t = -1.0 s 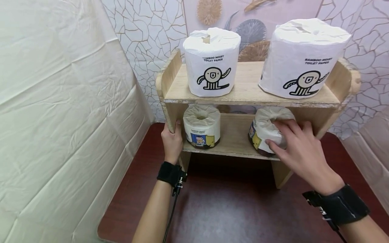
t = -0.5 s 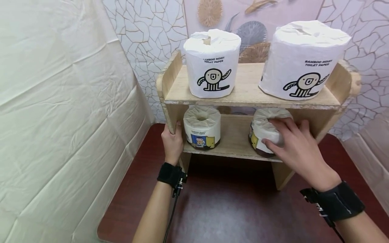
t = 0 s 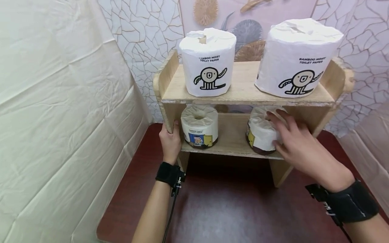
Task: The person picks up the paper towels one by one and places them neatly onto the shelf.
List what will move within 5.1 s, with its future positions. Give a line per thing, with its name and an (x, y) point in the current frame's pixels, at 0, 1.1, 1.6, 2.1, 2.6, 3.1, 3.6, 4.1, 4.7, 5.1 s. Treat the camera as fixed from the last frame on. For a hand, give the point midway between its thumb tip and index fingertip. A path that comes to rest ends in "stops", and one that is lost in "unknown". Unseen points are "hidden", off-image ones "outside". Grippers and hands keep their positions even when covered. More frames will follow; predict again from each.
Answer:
right hand: (274, 126) (279, 125) (278, 127) (278, 123) (278, 123) (275, 125) (275, 125) (274, 124) (271, 126) (285, 126)

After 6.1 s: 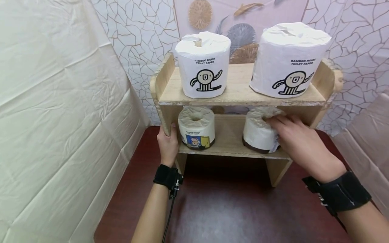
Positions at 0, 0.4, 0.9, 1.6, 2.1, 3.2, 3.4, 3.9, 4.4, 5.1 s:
right hand: (277, 128) (277, 131) (275, 130) (276, 130) (274, 129) (273, 128) (273, 126) (267, 124) (267, 124) (270, 125)

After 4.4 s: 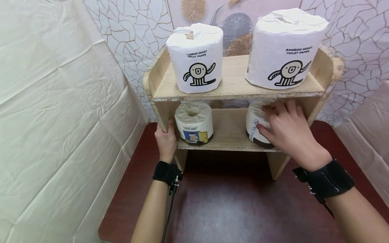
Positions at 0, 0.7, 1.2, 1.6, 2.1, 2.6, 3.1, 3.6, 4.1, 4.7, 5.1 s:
small wrapped toilet paper roll with cartoon print and brown base: (266, 124) (266, 124) (264, 123) (264, 124) (266, 123) (265, 124) (265, 122) (264, 123) (262, 123) (257, 123) (255, 125)
right hand: (265, 117) (268, 119) (277, 118) (278, 118) (280, 118) (279, 116) (278, 117) (274, 118) (268, 116) (260, 118) (258, 120)

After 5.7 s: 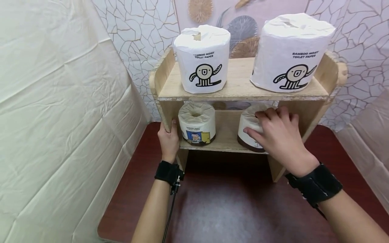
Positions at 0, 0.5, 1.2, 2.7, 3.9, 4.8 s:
right hand: (255, 124) (260, 128) (275, 124) (274, 121) (267, 123) (265, 123)

